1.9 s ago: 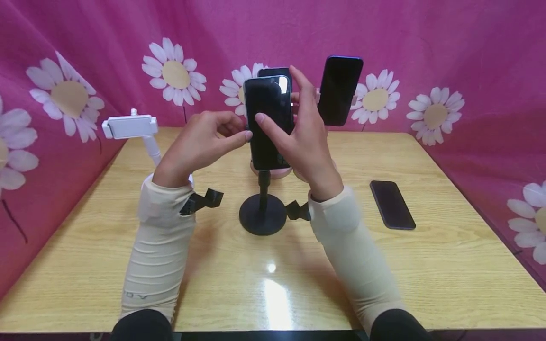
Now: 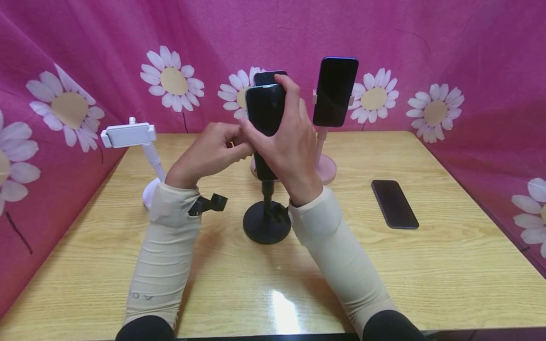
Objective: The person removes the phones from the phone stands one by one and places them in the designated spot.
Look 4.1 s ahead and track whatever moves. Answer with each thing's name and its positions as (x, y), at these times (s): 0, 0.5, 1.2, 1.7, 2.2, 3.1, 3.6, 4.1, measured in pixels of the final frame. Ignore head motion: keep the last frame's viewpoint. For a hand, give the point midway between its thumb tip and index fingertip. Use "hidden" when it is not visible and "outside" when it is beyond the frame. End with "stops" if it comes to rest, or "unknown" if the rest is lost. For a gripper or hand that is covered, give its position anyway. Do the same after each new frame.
black phone with light blue edge: (270, 132) (269, 135) (272, 137) (271, 138) (272, 139) (276, 138) (279, 139) (287, 141)
left hand: (259, 148) (265, 152) (267, 156) (263, 158) (260, 160) (252, 163) stops
right hand: (264, 101) (264, 105) (265, 105) (265, 106) (264, 106) (267, 106) (267, 108) (273, 111)

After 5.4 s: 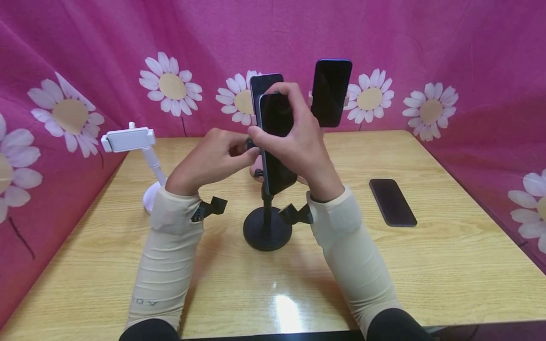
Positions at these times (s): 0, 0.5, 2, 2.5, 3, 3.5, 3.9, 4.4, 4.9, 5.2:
black phone with light blue edge: (279, 143) (275, 143) (301, 138) (328, 135) (351, 154) (356, 180) (354, 189) (356, 192) (358, 195) (359, 197)
right hand: (264, 116) (262, 116) (288, 110) (315, 106) (339, 130) (343, 161) (342, 172) (348, 175) (351, 180) (350, 182)

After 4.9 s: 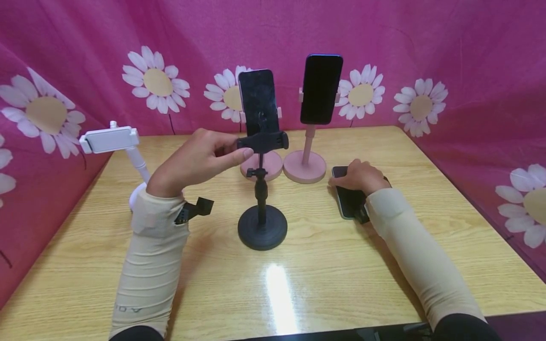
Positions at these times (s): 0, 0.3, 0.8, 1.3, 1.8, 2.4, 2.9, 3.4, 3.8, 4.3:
black phone stand: (261, 190) (262, 190) (261, 191) (261, 191) (260, 190) (258, 189) (238, 178) (218, 169) (204, 164) (196, 162)
left hand: (251, 160) (251, 161) (249, 162) (252, 157) (252, 153) (247, 155) (225, 145) (206, 134) (193, 126) (182, 121)

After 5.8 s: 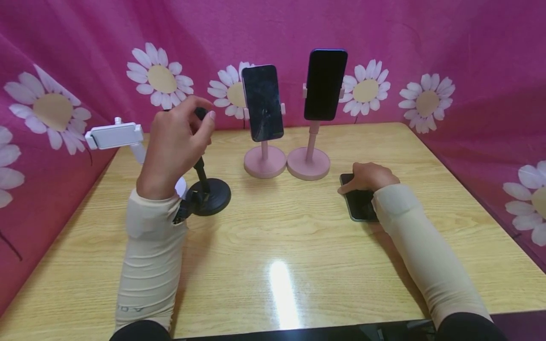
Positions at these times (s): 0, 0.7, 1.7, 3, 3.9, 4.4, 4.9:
black phone with purple edge: (263, 103) (263, 103) (263, 103) (264, 104) (260, 108) (261, 115) (261, 120)
pink phone stand: (264, 152) (264, 152) (264, 152) (266, 152) (265, 156) (266, 164) (267, 169)
left hand: (219, 114) (228, 111) (241, 97) (249, 105) (243, 105) (253, 119) (252, 128)
right hand: (346, 183) (335, 166) (292, 107) (285, 109) (283, 112) (281, 118) (281, 127)

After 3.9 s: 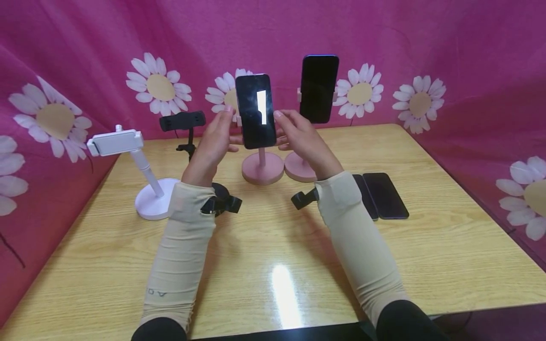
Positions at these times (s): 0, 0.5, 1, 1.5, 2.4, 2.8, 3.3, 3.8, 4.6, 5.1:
black phone with purple edge: (256, 112) (257, 119) (257, 124) (258, 128) (260, 139) stops
pink phone stand: (262, 158) (263, 166) (263, 171) (265, 177) (266, 188) stops
left hand: (239, 109) (249, 123) (248, 131) (248, 139) (249, 153) stops
right hand: (278, 115) (276, 122) (277, 130) (279, 136) (281, 147) (281, 150) (278, 134) (255, 112) (250, 117) (252, 116)

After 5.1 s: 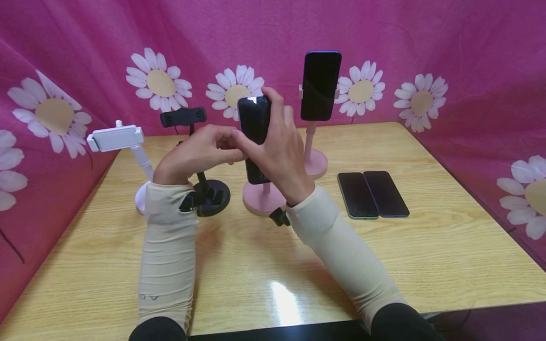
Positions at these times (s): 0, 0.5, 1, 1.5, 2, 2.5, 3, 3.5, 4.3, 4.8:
black phone with purple edge: (261, 140) (261, 140) (262, 140) (265, 141) (264, 142) (265, 143) (272, 143) (272, 144) (268, 145) (267, 146)

